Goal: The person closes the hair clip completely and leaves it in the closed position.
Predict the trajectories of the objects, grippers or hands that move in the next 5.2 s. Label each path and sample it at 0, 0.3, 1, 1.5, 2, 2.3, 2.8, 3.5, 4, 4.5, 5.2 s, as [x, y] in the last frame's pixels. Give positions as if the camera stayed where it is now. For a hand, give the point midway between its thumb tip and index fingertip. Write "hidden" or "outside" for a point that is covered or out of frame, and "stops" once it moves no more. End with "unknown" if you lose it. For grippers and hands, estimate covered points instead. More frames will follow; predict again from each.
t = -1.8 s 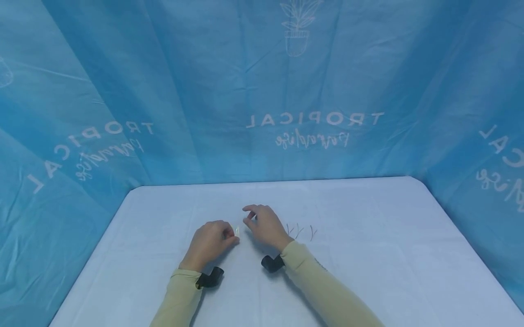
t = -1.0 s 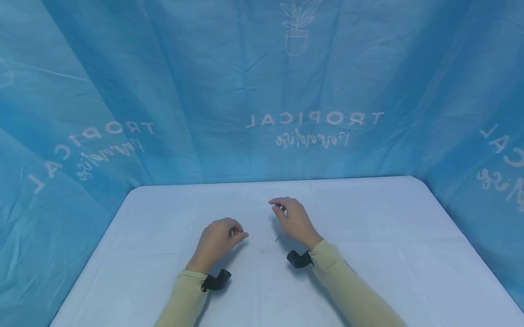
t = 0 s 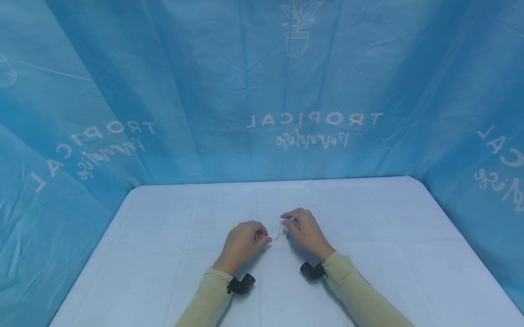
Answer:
pale green snap hair clip: [278, 236] [278, 236] [278, 236] [278, 236] [275, 234] [273, 230] [271, 227] [269, 227] [269, 229] stops
left hand: [269, 239] [272, 236] [275, 240] [275, 240] [272, 237] [269, 233] [266, 230] stops
right hand: [284, 220] [283, 222] [283, 227] [282, 228] [281, 226] [280, 225] [280, 225] [277, 228] [277, 231] stops

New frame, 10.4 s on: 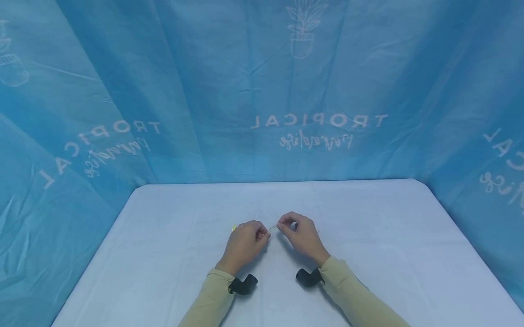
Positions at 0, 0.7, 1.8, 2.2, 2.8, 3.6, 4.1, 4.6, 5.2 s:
pale green snap hair clip: [273, 228] [269, 228] [262, 226] [260, 227] [256, 226] [249, 227] stops
left hand: [268, 235] [266, 236] [261, 234] [259, 233] [255, 230] [249, 231] stops
right hand: [279, 225] [273, 220] [265, 217] [263, 217] [259, 219] [252, 224] [251, 227] [251, 229] [258, 224]

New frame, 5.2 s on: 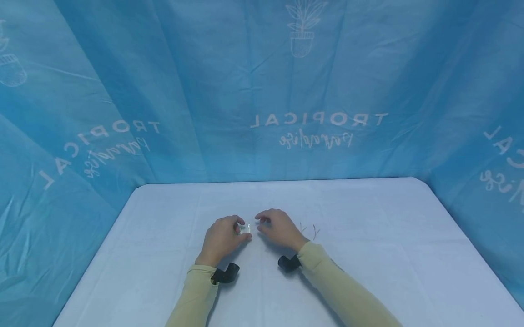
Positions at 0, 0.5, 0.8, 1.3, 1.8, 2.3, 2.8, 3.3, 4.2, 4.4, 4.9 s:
left hand: [248, 231] [249, 230] [252, 229] [261, 231] [274, 233] [285, 235] [291, 237] [291, 237] [289, 237] [286, 234] [283, 230]
right hand: [258, 223] [268, 218] [275, 215] [288, 211] [291, 216] [293, 220] stops

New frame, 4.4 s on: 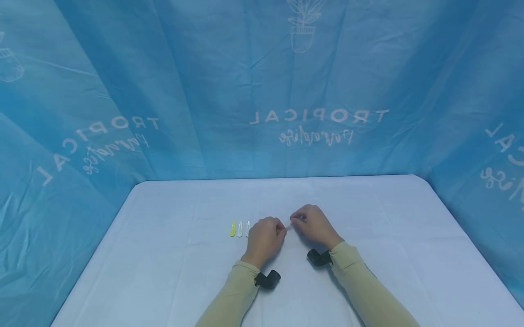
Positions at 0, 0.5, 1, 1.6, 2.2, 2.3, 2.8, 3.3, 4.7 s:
pink snap hair clip: [289, 226] [286, 223] [284, 221] stops
left hand: [286, 231] [282, 227] [280, 224] [276, 221] stops

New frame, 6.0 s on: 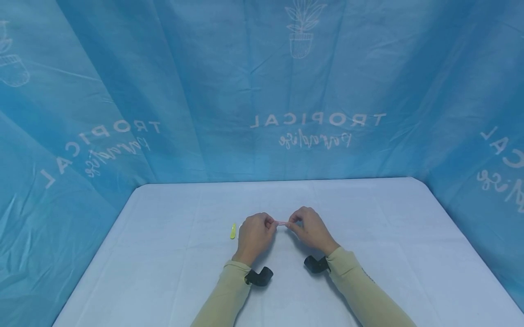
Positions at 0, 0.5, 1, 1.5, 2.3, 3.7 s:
right hand: [290, 225] [290, 225] [289, 225] [289, 222] [286, 218] [276, 213]

